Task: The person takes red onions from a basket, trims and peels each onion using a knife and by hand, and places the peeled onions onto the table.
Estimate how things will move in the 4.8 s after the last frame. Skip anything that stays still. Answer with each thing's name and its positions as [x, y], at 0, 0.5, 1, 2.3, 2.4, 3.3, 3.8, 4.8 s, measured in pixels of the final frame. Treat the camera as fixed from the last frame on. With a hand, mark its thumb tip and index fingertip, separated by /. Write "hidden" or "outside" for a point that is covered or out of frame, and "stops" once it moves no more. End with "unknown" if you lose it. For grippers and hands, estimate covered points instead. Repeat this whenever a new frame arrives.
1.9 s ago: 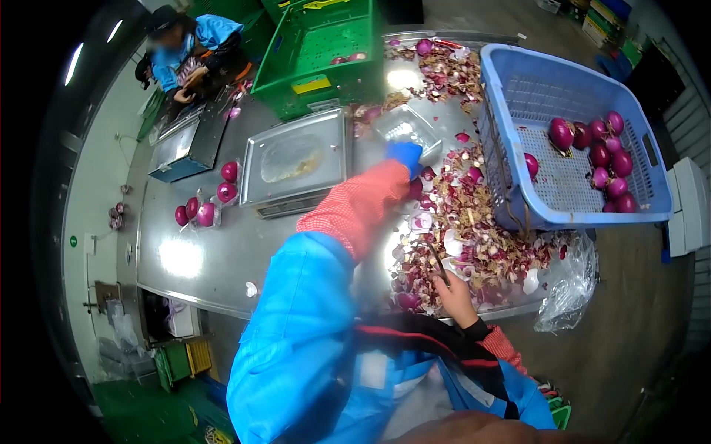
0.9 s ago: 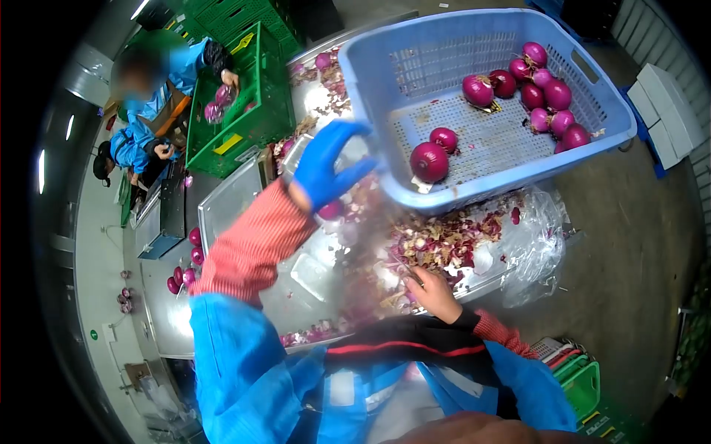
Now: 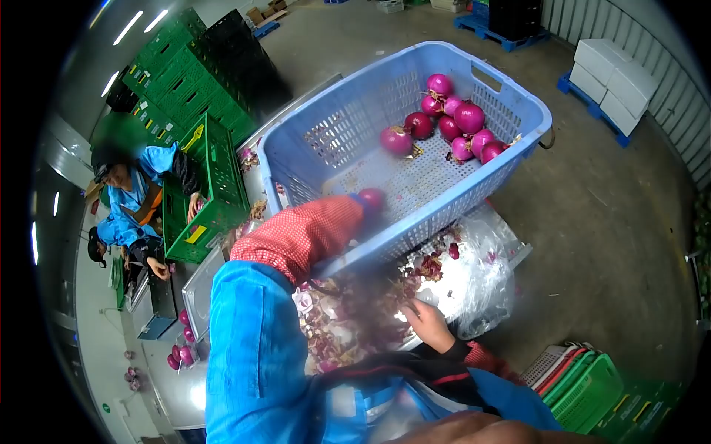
curved paring knife: [410, 306] [425, 295] [357, 326] [350, 335] [341, 342] [339, 339] [330, 338] [315, 346]
large red onion: [350, 209] [361, 195] [328, 348] [311, 340] [307, 342] [304, 350] [299, 344] [214, 296]
left hand: [386, 231]/[379, 224] [315, 201]/[317, 219] [323, 358]/[324, 310] [295, 377]/[296, 319] [305, 371]/[293, 314] [290, 368]/[287, 324] [298, 362]/[283, 322] [233, 323]/[218, 313]
right hand: [402, 311]/[403, 304] [403, 307]/[402, 285] [346, 338]/[349, 326] [346, 336]/[335, 329] [341, 335]/[328, 341] [328, 350]/[332, 330] [338, 345]/[333, 330] [314, 357]/[313, 352]

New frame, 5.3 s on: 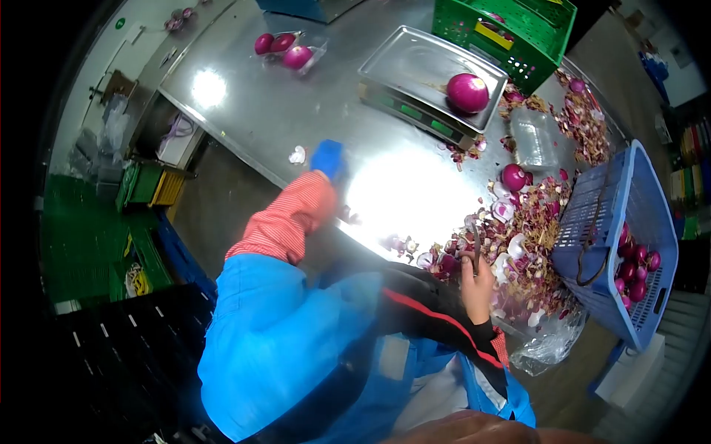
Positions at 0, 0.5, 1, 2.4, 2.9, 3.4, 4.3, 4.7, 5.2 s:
curved paring knife: [477, 251] [458, 251] [458, 241] [496, 259] [509, 281] [510, 280] hidden hidden [554, 323]
large red onion: [619, 234] [619, 234] [619, 234] [619, 234] [619, 234] [619, 234] hidden hidden [651, 270]
clear plastic tray: [353, 166] [329, 78] [341, 70] stops
clear plastic tray: [534, 139] [534, 139] [534, 139] [538, 138] [554, 148] [486, 215] hidden hidden [476, 212]
left hand: [339, 148]/[339, 151] [331, 111]/[303, 102] [447, 100]/[439, 54] [539, 168]/[536, 156] [570, 175]/[555, 163] [473, 237]/[487, 216] [615, 242]/[620, 237] [623, 245]/[626, 235] [668, 277]/[662, 259]
right hand: [466, 260]/[463, 257] [450, 257]/[450, 252] [453, 249]/[453, 243] [493, 260]/[496, 254] [507, 285]/[507, 283] [508, 288]/[509, 285] [555, 314]/[553, 310] [560, 315]/[558, 311] [554, 326]/[555, 320]

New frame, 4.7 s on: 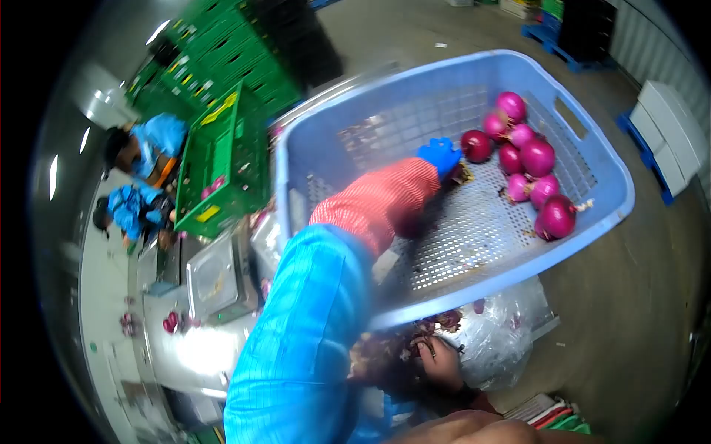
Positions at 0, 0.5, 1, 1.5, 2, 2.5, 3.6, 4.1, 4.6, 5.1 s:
curved paring knife: hidden [396, 373] [324, 381] [314, 378] [332, 367] [345, 383] [320, 395] [381, 380] [329, 386] [322, 388]
large red onion: hidden [313, 265] [292, 354] [295, 378] [303, 372] [284, 361] [297, 396] [290, 413] [304, 390] [305, 385]
left hand: [457, 161]/[450, 148] [258, 283]/[312, 224] [258, 357]/[283, 340] [272, 384]/[292, 365] [280, 389]/[291, 347] [270, 392]/[265, 341] [266, 388]/[300, 379] [265, 411]/[289, 389] [262, 390]/[290, 366] [273, 389]/[299, 368]
right hand: [422, 346]/[421, 341] [398, 377]/[396, 369] [325, 384]/[319, 373] [330, 381]/[319, 372] [321, 380]/[330, 364] [341, 388]/[346, 375] [329, 395]/[318, 384] [387, 386]/[381, 374] [314, 393]/[317, 375] [336, 389]/[329, 378]

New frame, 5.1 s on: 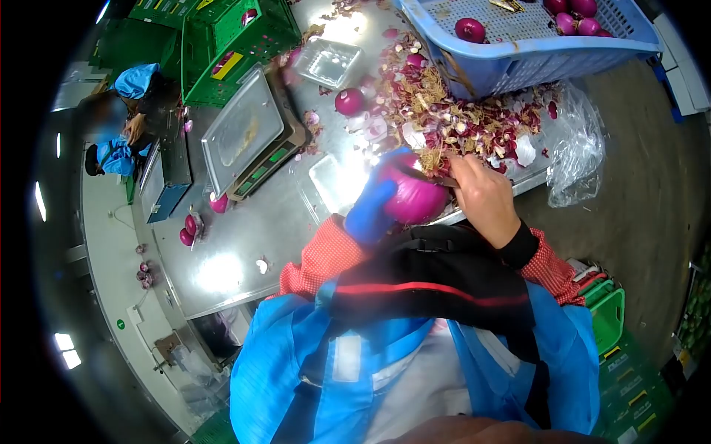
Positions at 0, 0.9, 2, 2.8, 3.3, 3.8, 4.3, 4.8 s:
curved paring knife: [442, 181] [422, 181] [341, 210] [356, 203] [410, 195] [429, 197] [422, 203] [444, 178]
large red onion: [412, 190] [316, 189] [238, 217] [204, 186] stops
clear plastic tray: [330, 183] [330, 183] [243, 220] [205, 188] stops
clear plastic tray: [327, 62] [327, 62] [327, 62] [327, 62] [323, 63] [309, 58] [307, 148] [336, 144]
left hand: [390, 184]/[410, 157] [317, 198]/[293, 187] [246, 232]/[244, 233] [285, 90]/[279, 77] [348, 89]/[345, 84] [344, 81]/[340, 70] [310, 142]/[303, 145] [353, 141]/[350, 131]
right hand: [459, 179]/[454, 160] [422, 184]/[419, 174] [342, 217]/[347, 213] [356, 207]/[359, 202] [407, 197]/[411, 193] [431, 202]/[428, 192] [425, 207]/[425, 199] [451, 189]/[450, 179]

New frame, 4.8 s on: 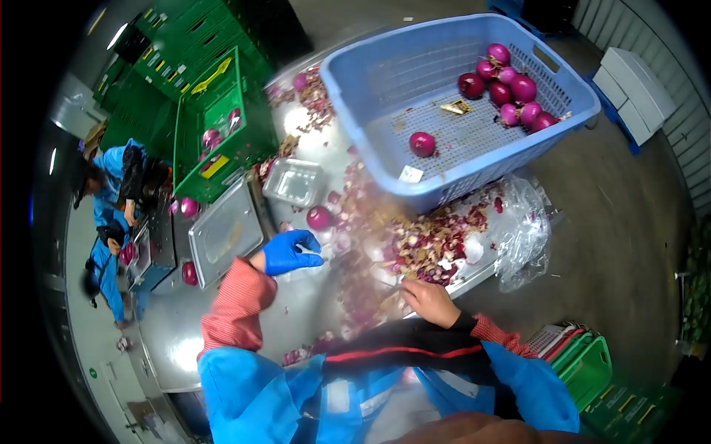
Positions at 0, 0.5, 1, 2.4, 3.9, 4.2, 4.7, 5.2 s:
curved paring knife: [398, 286] hidden hidden [473, 236] [429, 279] [434, 271] [421, 266] [459, 234]
large red onion: [523, 89] [523, 89] [519, 88] [434, 245] [392, 298] [382, 287] [393, 298] [401, 292]
left hand: [320, 262]/[318, 251] [517, 89]/[501, 74] [533, 98]/[521, 84] [441, 278]/[437, 210] [376, 309]/[399, 271] [361, 288]/[390, 260] [385, 306]/[397, 269] [397, 301]/[407, 265]
right hand: [404, 295]/[403, 287] [459, 255]/[459, 250] [477, 242]/[472, 237] [477, 248]/[480, 222] [438, 280]/[433, 268] [434, 276]/[432, 261] [415, 272]/[421, 260] [451, 252]/[473, 215]

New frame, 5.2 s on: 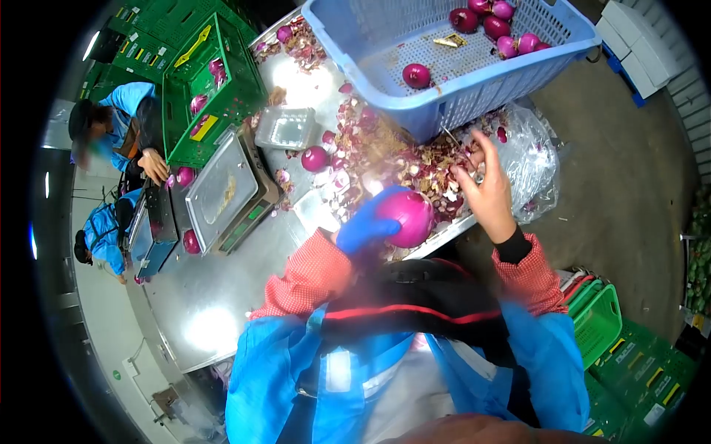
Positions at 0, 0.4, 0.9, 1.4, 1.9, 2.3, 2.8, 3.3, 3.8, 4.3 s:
curved paring knife: [462, 152] [448, 100] [430, 133] [412, 166] [414, 209] [419, 204] [420, 198] [420, 186] [416, 206] [425, 196]
large red onion: [404, 219] [383, 225] [361, 197] [381, 181] [374, 194] [381, 198] [379, 193] [385, 196] [379, 192] [387, 201]
blue plastic basket: [448, 53] [447, 39] [431, 51] stops
left hand: [399, 227]/[408, 190] [381, 227]/[391, 196] [338, 186]/[366, 181] [384, 193]/[372, 153] [372, 200]/[369, 171] [387, 204]/[371, 177] [386, 193]/[373, 174] [380, 189]/[381, 170] [374, 186]/[376, 168] [395, 198]/[385, 176]
right hand: [456, 172]/[476, 132] [435, 107]/[448, 73] [349, 152]/[348, 102] [412, 168]/[402, 185] [435, 217]/[428, 196] [439, 207]/[433, 186] [414, 206]/[410, 199] [411, 197]/[412, 180] [436, 214]/[427, 191] [431, 200]/[430, 181]

